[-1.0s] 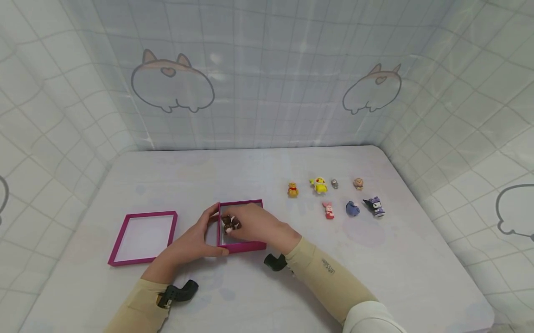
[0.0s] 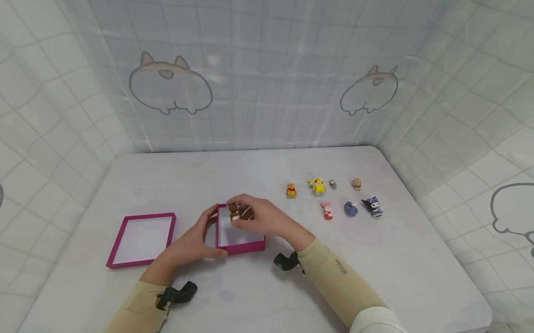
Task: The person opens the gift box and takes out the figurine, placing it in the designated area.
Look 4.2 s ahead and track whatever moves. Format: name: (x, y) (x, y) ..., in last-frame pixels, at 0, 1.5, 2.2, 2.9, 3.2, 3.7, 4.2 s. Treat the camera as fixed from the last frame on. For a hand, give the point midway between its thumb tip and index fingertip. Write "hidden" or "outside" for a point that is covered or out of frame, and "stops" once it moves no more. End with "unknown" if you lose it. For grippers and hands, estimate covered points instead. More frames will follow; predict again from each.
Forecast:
brown and white figurine: (240, 212) (299, 207) (301, 207) stops
right hand: (222, 216) (284, 206) (287, 207) (286, 212) (286, 211) (288, 210) (291, 206)

